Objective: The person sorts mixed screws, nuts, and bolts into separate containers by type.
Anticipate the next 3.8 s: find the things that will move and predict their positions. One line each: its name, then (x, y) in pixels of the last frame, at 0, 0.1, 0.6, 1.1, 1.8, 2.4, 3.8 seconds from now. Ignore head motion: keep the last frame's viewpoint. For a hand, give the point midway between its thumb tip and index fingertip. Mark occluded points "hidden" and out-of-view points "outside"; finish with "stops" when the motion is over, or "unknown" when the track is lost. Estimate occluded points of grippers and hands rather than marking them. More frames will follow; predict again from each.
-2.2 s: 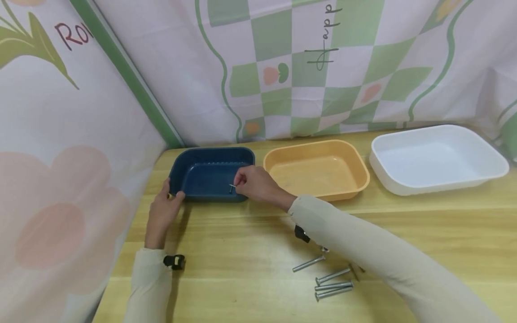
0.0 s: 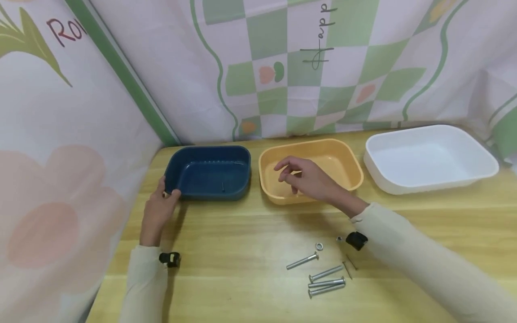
right hand: (289, 174) (296, 174) (326, 180) (358, 196) (370, 219) (368, 239) (363, 261)

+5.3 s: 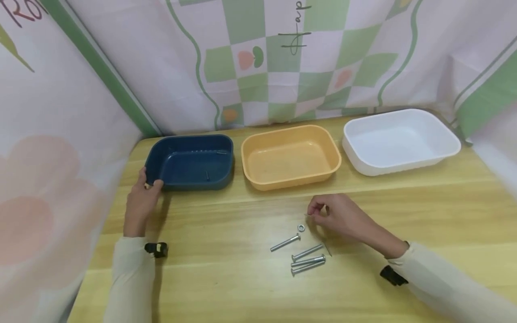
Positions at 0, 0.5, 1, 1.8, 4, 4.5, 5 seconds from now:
thin dark screw: (308, 215) (289, 204) (271, 195) (243, 181) (209, 171) (196, 176) (196, 176)
right hand: (323, 216) (303, 206) (284, 197) (257, 183) (223, 172) (232, 172) (259, 179)

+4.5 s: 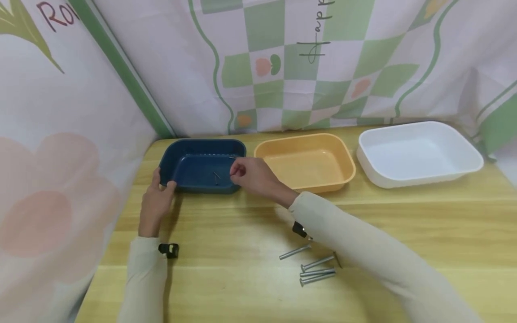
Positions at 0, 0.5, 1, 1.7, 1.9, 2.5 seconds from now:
right hand: (245, 177) (272, 186) (299, 203) (322, 225) (328, 232) unknown

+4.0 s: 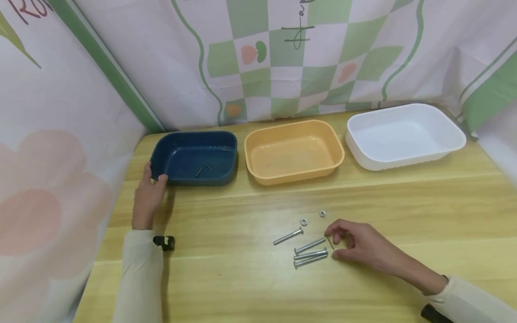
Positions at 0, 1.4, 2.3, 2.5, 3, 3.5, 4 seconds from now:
thin brass screw: (330, 243) (329, 244) (326, 235) (319, 223) (290, 201) (261, 178) hidden
right hand: (339, 246) (338, 246) (336, 235) (332, 226) (301, 205) (268, 186) unknown

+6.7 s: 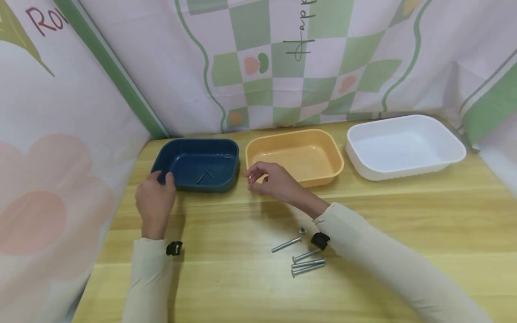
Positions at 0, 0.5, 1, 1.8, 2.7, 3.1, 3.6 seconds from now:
left hand: (175, 173) (191, 171) (216, 162) (255, 164) (265, 169) (264, 169) unknown
right hand: (258, 182) (273, 187) (288, 194) (312, 200) (342, 211) (336, 219) unknown

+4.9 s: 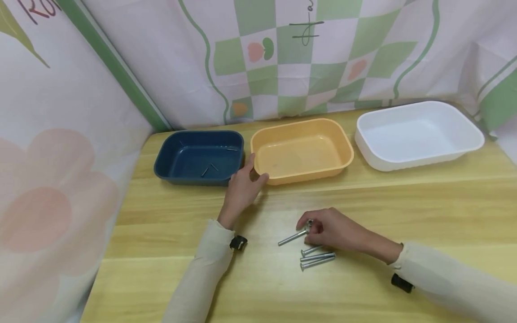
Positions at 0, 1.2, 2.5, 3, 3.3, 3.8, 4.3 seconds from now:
long silver bolt: (294, 237) (297, 235) (303, 175) (301, 170) (297, 170) (311, 157) (326, 143)
right hand: (313, 236) (316, 233) (326, 175) (321, 171) (317, 170) (316, 170) (322, 171)

